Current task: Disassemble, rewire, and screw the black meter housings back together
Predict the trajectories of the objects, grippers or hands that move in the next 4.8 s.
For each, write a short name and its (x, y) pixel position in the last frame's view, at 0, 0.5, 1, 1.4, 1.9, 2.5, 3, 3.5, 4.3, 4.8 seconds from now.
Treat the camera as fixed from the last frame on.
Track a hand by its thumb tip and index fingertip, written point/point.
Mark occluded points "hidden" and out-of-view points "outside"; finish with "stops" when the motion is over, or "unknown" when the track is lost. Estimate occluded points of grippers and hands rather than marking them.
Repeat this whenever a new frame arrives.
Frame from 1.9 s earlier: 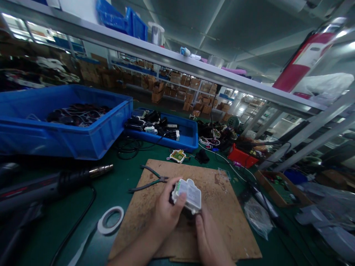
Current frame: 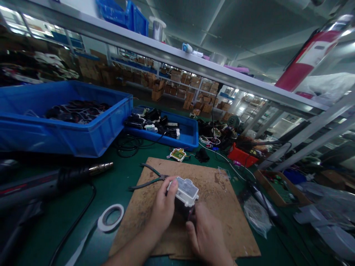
black meter housing with white lid: (185, 196) (193, 232) (194, 239) (207, 195) (187, 187) (185, 186) (190, 198) (190, 197) (190, 198) (195, 205)
left hand: (174, 180)/(179, 179) (190, 240)/(188, 217) (183, 235)/(194, 208) (202, 215)/(192, 182) (187, 189)/(182, 179) (188, 191)/(182, 177) (193, 203)/(188, 181) (195, 203)/(188, 184) (195, 203)/(189, 186) (199, 214)/(192, 189)
right hand: (187, 221)/(188, 214) (193, 230)/(186, 233) (199, 222)/(179, 230) (216, 204)/(208, 191) (245, 195)/(241, 181) (244, 193)/(243, 181) (209, 218)/(208, 200) (206, 219)/(206, 201) (204, 221)/(204, 204) (207, 207)/(204, 228)

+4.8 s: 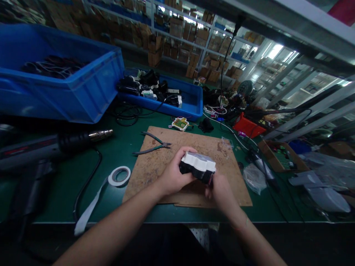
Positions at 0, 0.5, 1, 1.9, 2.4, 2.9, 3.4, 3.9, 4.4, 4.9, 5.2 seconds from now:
black meter housing with white lid: (198, 168) (193, 160) (200, 168) (193, 160) (200, 169) (207, 179) (196, 170) (199, 169) (200, 177) (207, 182) (178, 101)
left hand: (201, 175)/(195, 153) (196, 165)/(189, 149) (198, 178)/(198, 156) (198, 165)/(192, 154) (204, 173)/(199, 160) (196, 188)/(202, 163) (200, 168)/(195, 166) (203, 170)/(198, 161) (196, 190)/(195, 161) (203, 193)/(204, 167) (180, 101)/(176, 101)
right hand: (210, 169)/(206, 186) (207, 183)/(209, 162) unknown

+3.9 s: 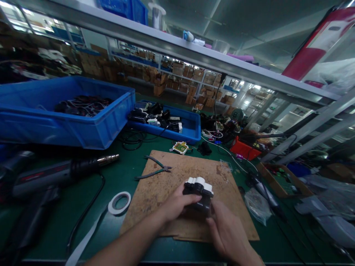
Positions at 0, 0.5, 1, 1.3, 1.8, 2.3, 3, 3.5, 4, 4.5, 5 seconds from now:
black meter housing with white lid: (198, 195) (199, 203) (206, 209) (178, 130) (182, 125) (182, 125) hidden hidden hidden hidden hidden
white lid with circuit board: (180, 148) (180, 148) (180, 148) (180, 148) (180, 148) (182, 148) (194, 136) (167, 164) (151, 197) (160, 220) (160, 218)
open black housing base: (204, 149) (204, 149) (204, 149) (204, 149) (204, 149) (204, 149) (190, 154) (179, 210) (190, 201) (182, 175) (181, 176)
left hand: (201, 196)/(197, 186) (195, 218)/(194, 186) (203, 221)/(202, 193) (180, 130)/(177, 130) (192, 156)/(190, 153) (190, 155)/(178, 141) (205, 138)/(198, 136) (176, 168)/(169, 155) (157, 202)/(150, 183) (170, 237)/(154, 198) (157, 237)/(147, 208)
right hand: (209, 218)/(205, 204) (212, 209)/(202, 197) (220, 211)/(211, 201) (223, 208)/(221, 201) (219, 209)/(215, 209) (216, 212)/(213, 211) (215, 209)/(213, 202) (176, 214)/(182, 195) (194, 222)/(192, 213) (194, 185)/(186, 182) (158, 241)/(171, 201)

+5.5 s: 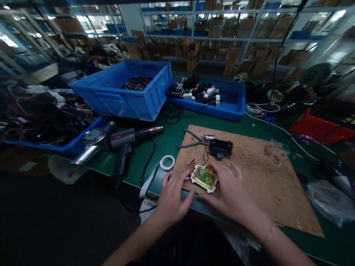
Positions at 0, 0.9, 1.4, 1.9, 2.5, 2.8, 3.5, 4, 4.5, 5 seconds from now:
white lid with circuit board: (204, 177) (208, 184) stops
red and white battery: (210, 137) (204, 135) (201, 146) (178, 183) (192, 196) (195, 199) (188, 200) (183, 197) (185, 197) (202, 181)
white tape roll: (167, 163) (167, 163) (167, 163) (167, 163) (167, 163) (166, 162) (175, 181) (179, 175) (179, 175) (177, 180)
left hand: (192, 189)/(191, 172) (179, 179)/(179, 173) (168, 175)/(169, 170) (182, 188)/(186, 181) (182, 189)/(191, 182) (166, 160)/(160, 160) (172, 184)/(175, 172) (177, 184)/(179, 171) (175, 185)/(172, 174) (170, 186)/(169, 178)
right hand: (205, 192)/(210, 164) (204, 140)/(204, 136) (196, 152)/(193, 142) (188, 203)/(192, 171) (193, 204)/(191, 185) (194, 210)/(198, 184) (189, 206)/(183, 190) (184, 203)/(179, 183) (185, 203)/(181, 182) (195, 195)/(200, 167)

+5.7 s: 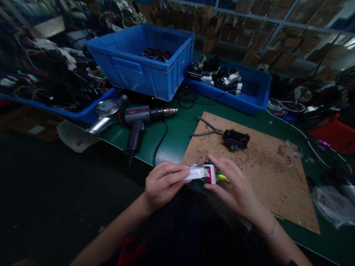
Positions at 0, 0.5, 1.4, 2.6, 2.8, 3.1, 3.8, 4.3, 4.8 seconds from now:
red and white battery: (210, 174) (217, 178) (214, 181) (208, 173) (237, 158) (232, 162) (221, 157) (212, 156) (224, 164)
white tape roll: (193, 174) (194, 174) (191, 179) (157, 139) (152, 133) (174, 135) stops
left hand: (187, 178)/(190, 172) (188, 178)/(185, 171) (191, 185)/(199, 181) unknown
right hand: (208, 186)/(210, 158) (214, 191)/(215, 161) (212, 195)/(211, 165) (204, 181)/(207, 163) (226, 171)/(232, 144) (229, 174)/(236, 146) (236, 172)/(219, 170) (233, 175)/(228, 164) (237, 171)/(231, 177)

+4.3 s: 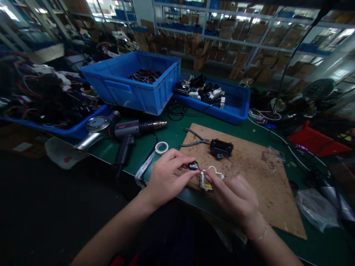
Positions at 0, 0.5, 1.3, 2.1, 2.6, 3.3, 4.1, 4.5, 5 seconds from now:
red and white battery: (192, 166) (204, 173) (229, 149) (223, 145) stops
left hand: (197, 170)/(197, 159) (208, 178)/(209, 166) (222, 154)/(224, 131) (217, 153)/(215, 137) (216, 153)/(213, 137) (214, 150)/(211, 137) (212, 149)/(211, 141) stops
right hand: (213, 183)/(206, 172) (216, 179)/(213, 185) (235, 154)/(231, 152) (222, 146)/(227, 145) (221, 145)/(225, 144) (220, 144)/(222, 144) (219, 143)/(223, 144) (217, 143)/(221, 144) (222, 144)/(223, 145)

